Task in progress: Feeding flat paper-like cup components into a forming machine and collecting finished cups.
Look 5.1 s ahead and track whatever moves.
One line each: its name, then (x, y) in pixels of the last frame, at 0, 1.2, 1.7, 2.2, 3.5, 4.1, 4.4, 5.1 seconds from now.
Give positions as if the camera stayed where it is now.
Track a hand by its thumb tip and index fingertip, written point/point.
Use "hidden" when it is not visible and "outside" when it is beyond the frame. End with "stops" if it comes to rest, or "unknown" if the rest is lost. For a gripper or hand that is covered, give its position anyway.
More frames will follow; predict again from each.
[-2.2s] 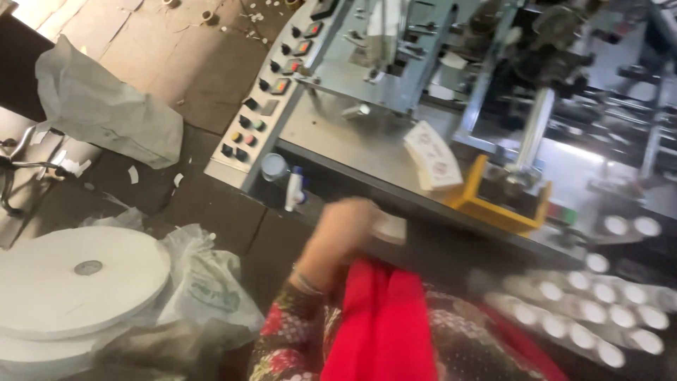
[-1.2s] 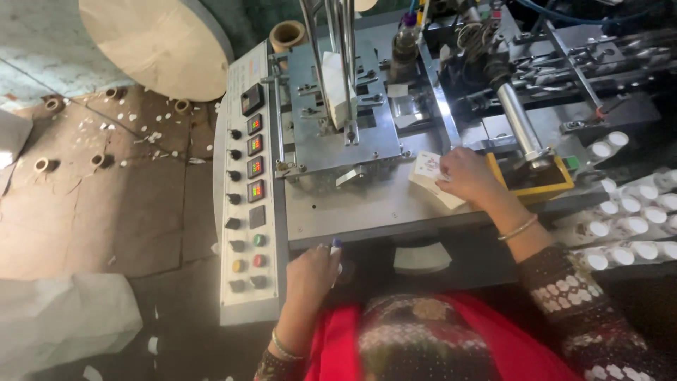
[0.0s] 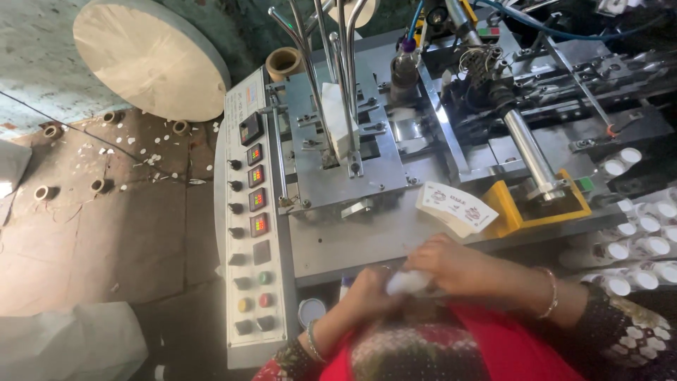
stack of printed paper cup blanks: (407, 282) (389, 235) (381, 242) stops
small bunch of printed cup blanks: hidden (430, 197) (414, 278) (408, 276) (390, 232) (376, 240) (376, 240) hidden
small bunch of printed cup blanks: hidden hidden hidden hidden (433, 199) (412, 286) (412, 285) (376, 240)
left hand: (408, 296)/(406, 265) (377, 244)/(381, 234) (409, 282)/(414, 275) (408, 292)/(400, 270) (382, 250)/(393, 237) (414, 303)/(411, 297) (422, 302)/(420, 274) (372, 252)/(372, 248)
right hand: (427, 287)/(407, 274) (439, 220)/(442, 204) (427, 281)/(424, 275) (425, 282)/(405, 269) (442, 223)/(445, 202) (433, 293)/(431, 291) (429, 291)/(417, 281) (399, 232)/(383, 218)

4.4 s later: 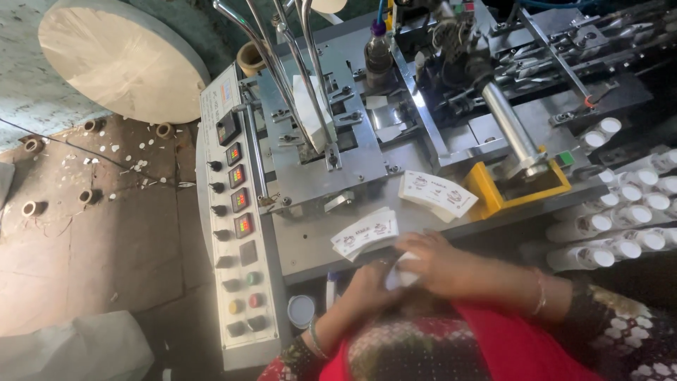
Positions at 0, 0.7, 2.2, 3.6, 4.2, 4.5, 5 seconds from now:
small bunch of printed cup blanks: (402, 273) (364, 230) stops
small bunch of printed cup blanks: hidden hidden hidden (420, 193) (395, 256) (401, 283) (385, 283)
left hand: (413, 289)/(410, 261) (362, 242)/(362, 237) outside (389, 258)/(393, 250) (398, 268)/(398, 269) (402, 291)/(405, 289) (398, 293)/(393, 276)
right hand: (419, 278)/(406, 268) (386, 220)/(369, 208) outside (424, 208)/(427, 192) (412, 260)/(402, 252) (412, 286)/(414, 276) (385, 282)/(397, 269)

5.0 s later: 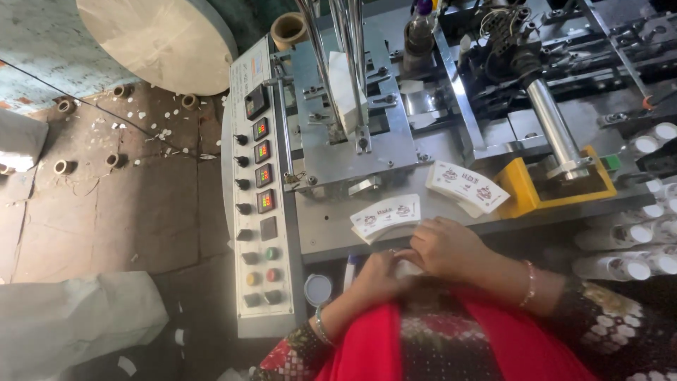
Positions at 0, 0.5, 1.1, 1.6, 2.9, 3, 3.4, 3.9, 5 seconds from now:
small bunch of printed cup blanks: (408, 269) (375, 205) (382, 210) (395, 212) (395, 212) (395, 212) hidden hidden hidden
small bunch of printed cup blanks: hidden hidden hidden (456, 177) (413, 269) (409, 268) (383, 211) (403, 210) (388, 213)
small bunch of printed cup blanks: hidden hidden hidden hidden hidden hidden hidden (455, 180) (420, 273)
left hand: (417, 281)/(412, 263) (371, 214)/(380, 229) (389, 234)/(370, 205) (384, 220)/(371, 207) (419, 275)/(422, 260) (415, 274)/(416, 264) (390, 220)/(390, 221) (392, 234)/(388, 218) (426, 297)/(426, 286)
right hand: (406, 269)/(419, 257) (390, 215)/(387, 198) (400, 234)/(393, 212) (464, 194)/(473, 182) (412, 263)/(427, 255) (405, 257)/(424, 255) (401, 217)/(395, 200) (453, 197)/(456, 185) (441, 286)/(442, 281)

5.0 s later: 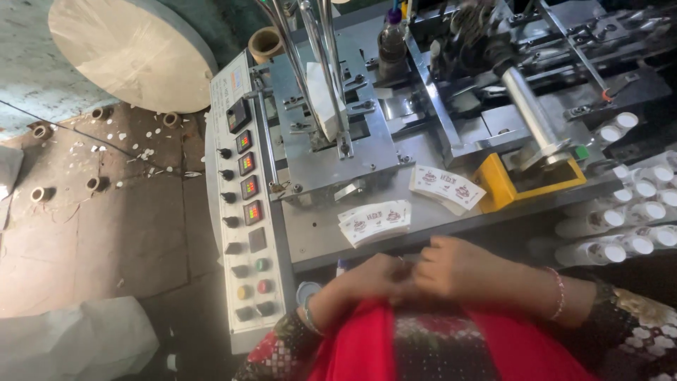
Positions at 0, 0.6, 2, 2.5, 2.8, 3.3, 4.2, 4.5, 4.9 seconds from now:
stack of printed paper cup blanks: (376, 223) (376, 223) (386, 206) (385, 220) (385, 212) (373, 179) outside outside (321, 64)
small bunch of printed cup blanks: (410, 275) (398, 268) hidden hidden hidden hidden hidden hidden hidden
left hand: (417, 299)/(417, 288) (403, 273)/(404, 261) (368, 227)/(372, 201) (367, 231)/(368, 209) (367, 234)/(368, 201) (389, 183)/(373, 141) (298, 205)/(297, 196) (297, 203)/(297, 197) (310, 148)/(313, 153)
right hand: (432, 287)/(433, 282) (393, 253)/(412, 253) (409, 226)/(393, 197) (394, 247)/(390, 192) (400, 232)/(398, 202) (390, 195)/(380, 190) outside (316, 44)/(312, 39) (384, 189)/(390, 187)

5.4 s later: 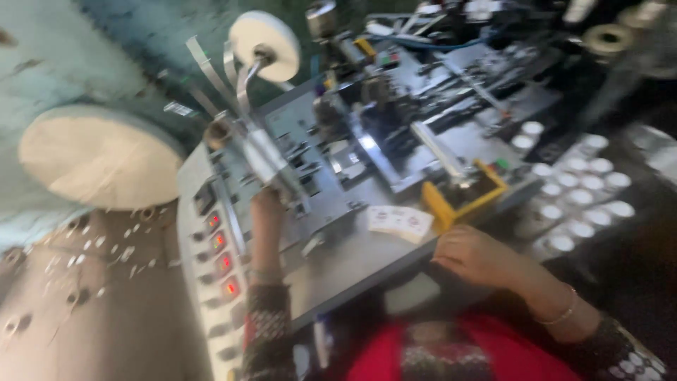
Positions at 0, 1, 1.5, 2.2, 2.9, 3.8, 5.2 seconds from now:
tall stack of nested paper cups: hidden outside outside (629, 92) (558, 152) (548, 140) (548, 140)
left hand: (277, 192)/(280, 196) (433, 269)/(424, 263) (461, 287)/(454, 283) (517, 264)/(509, 261) (519, 284)/(515, 280) (464, 291)/(459, 296) (386, 329)/(389, 320)
right hand: (437, 261)/(441, 255) outside outside unknown

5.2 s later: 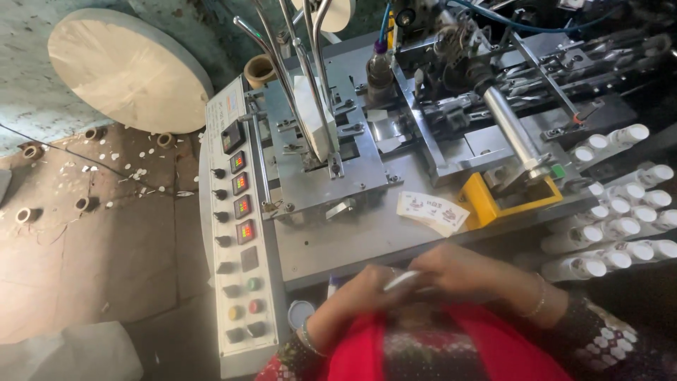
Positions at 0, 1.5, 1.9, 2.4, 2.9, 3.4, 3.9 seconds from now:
small bunch of printed cup blanks: (401, 280) (364, 242) (354, 244) (354, 244) (354, 244) (354, 244) hidden
small bunch of printed cup blanks: hidden (416, 208) (403, 222) (401, 291) (393, 288) (365, 241) (372, 247)
left hand: (407, 291)/(410, 284) (355, 245)/(351, 240) (376, 250)/(378, 253) (403, 299)/(404, 296) (404, 296)/(400, 278) (365, 259)/(368, 259) (369, 263)/(351, 249)
right hand: (417, 290)/(415, 277) (423, 222)/(422, 207) (419, 241)/(421, 229) (418, 297)/(421, 290) (390, 292)/(401, 276) (377, 251)/(375, 234) (409, 229)/(410, 228)

